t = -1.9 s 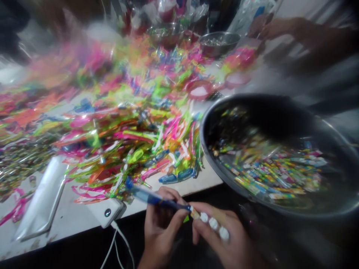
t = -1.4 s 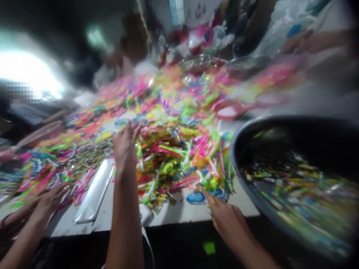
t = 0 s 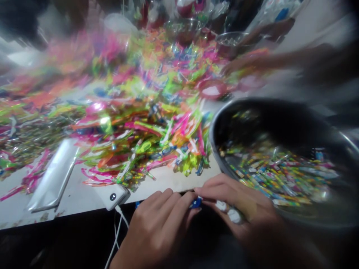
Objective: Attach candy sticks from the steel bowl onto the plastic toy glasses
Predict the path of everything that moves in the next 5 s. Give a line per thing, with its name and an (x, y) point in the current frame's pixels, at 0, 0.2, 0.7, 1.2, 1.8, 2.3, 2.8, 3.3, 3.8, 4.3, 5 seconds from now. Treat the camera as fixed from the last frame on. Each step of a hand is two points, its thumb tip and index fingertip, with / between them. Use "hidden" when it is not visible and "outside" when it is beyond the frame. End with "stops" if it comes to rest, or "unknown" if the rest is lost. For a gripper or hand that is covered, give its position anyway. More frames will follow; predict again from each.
blue plastic toy glasses: (169, 203) (169, 202) (170, 201) (169, 189) (105, 93) (105, 93) (105, 93) (105, 93) (105, 93) hidden hidden
blue plastic toy glasses: hidden hidden hidden hidden hidden (164, 156) (150, 168) (155, 193) (159, 195) (110, 94) (107, 96)
small bunch of white-capped candy sticks: (225, 210) (226, 213) (224, 209) (226, 205) (210, 190) (202, 199) (208, 195) (214, 203) (206, 210) (190, 184) (174, 157)
left hand: (192, 208)/(197, 197) (190, 206)/(195, 199) (191, 206)/(197, 196) (184, 190)/(192, 183) (140, 128)/(144, 121) (162, 160)/(164, 150) (161, 169)/(150, 160) (181, 196)/(165, 193) (183, 198)/(169, 196) (157, 165)/(161, 160) (141, 168)/(139, 166)
right hand: (201, 208)/(196, 196) (204, 204)/(197, 195) (206, 200)/(197, 193) (208, 193)/(198, 187) (194, 182)/(187, 178) (190, 191)/(185, 183) (193, 186)/(185, 179) (196, 192)/(185, 183) (195, 200)/(190, 205) (127, 103)/(130, 106) (169, 153)/(168, 145)

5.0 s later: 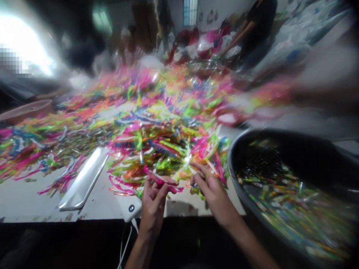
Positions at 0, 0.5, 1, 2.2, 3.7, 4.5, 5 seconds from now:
pink plastic toy glasses: (163, 182) (169, 204) (201, 213) (194, 139) hidden hidden hidden
small bunch of white-capped candy sticks: (196, 176) (200, 199) (211, 207) hidden hidden hidden hidden
left hand: (167, 182)/(164, 180) (170, 196)/(176, 194) (197, 221)/(203, 211) (162, 156)/(170, 151) (191, 205)/(204, 192) unknown
right hand: (194, 172)/(190, 164) (200, 199)/(192, 194) (214, 202)/(201, 195) (223, 127)/(215, 127) (322, 218)/(308, 211) (309, 220)/(311, 222) (292, 218)/(300, 219)

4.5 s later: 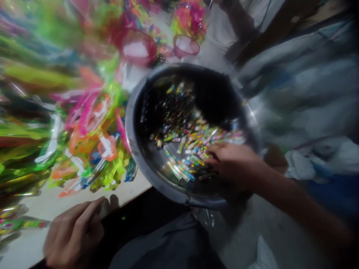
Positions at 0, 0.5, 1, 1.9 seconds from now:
large bunch of white-capped candy sticks: hidden hidden (189, 162) (187, 190)
right hand: (208, 160)/(209, 159) (198, 164)/(203, 161) (193, 166)/(195, 170) (169, 204)/(168, 202)

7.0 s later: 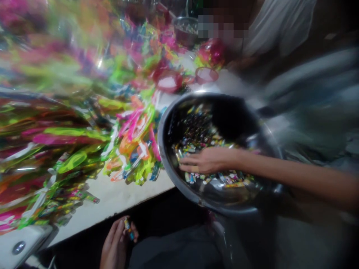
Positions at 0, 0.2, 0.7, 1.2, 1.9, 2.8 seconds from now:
large bunch of white-capped candy sticks: (191, 162) (186, 156) (199, 146) (190, 162) (201, 144) (203, 153)
right hand: (195, 165)/(180, 168) (190, 160)/(178, 165) (192, 153)/(190, 147) (193, 167)/(184, 171) (195, 150)/(196, 149) (189, 165)/(192, 161)

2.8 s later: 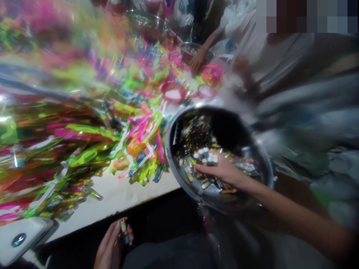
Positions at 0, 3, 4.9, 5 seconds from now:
large bunch of white-capped candy sticks: (206, 157) hidden (148, 204) (158, 205)
candy stick in blue and yellow wrapper: (125, 232) outside hidden hidden
left hand: (126, 225)/(128, 220) outside (105, 244)/(103, 225) (115, 218)/(116, 199)

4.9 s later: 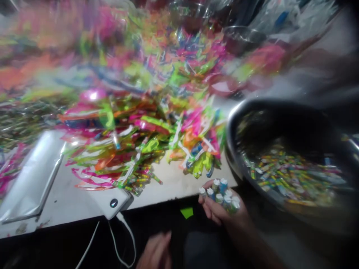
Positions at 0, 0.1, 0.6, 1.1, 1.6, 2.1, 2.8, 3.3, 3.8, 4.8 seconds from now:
orange plastic toy glasses: (178, 155) (178, 155) (176, 156) (181, 157) (215, 175) (207, 178) (200, 184) (200, 179) (122, 45) hidden
large bunch of white-capped candy sticks: (220, 196) (233, 199) (286, 205) (242, 157) (244, 159) (235, 171) (231, 182) (233, 178) (237, 169) (239, 161)
left hand: (174, 222)/(170, 205) (180, 202)/(180, 185) (178, 166)/(179, 155) (167, 154)/(166, 154) (216, 183)/(225, 170) (210, 182)/(214, 169) (197, 191)/(206, 184) (202, 183)/(207, 180) (118, 54)/(132, 59) (179, 170)/(186, 153)
right hand: (200, 196)/(205, 192) (210, 202)/(214, 199) (248, 206)/(252, 198) (229, 163)/(223, 154) (232, 169)/(223, 157) (223, 174)/(220, 164) (230, 183)/(218, 177) (224, 182)/(219, 168) (226, 174)/(218, 161) (226, 170)/(222, 159)

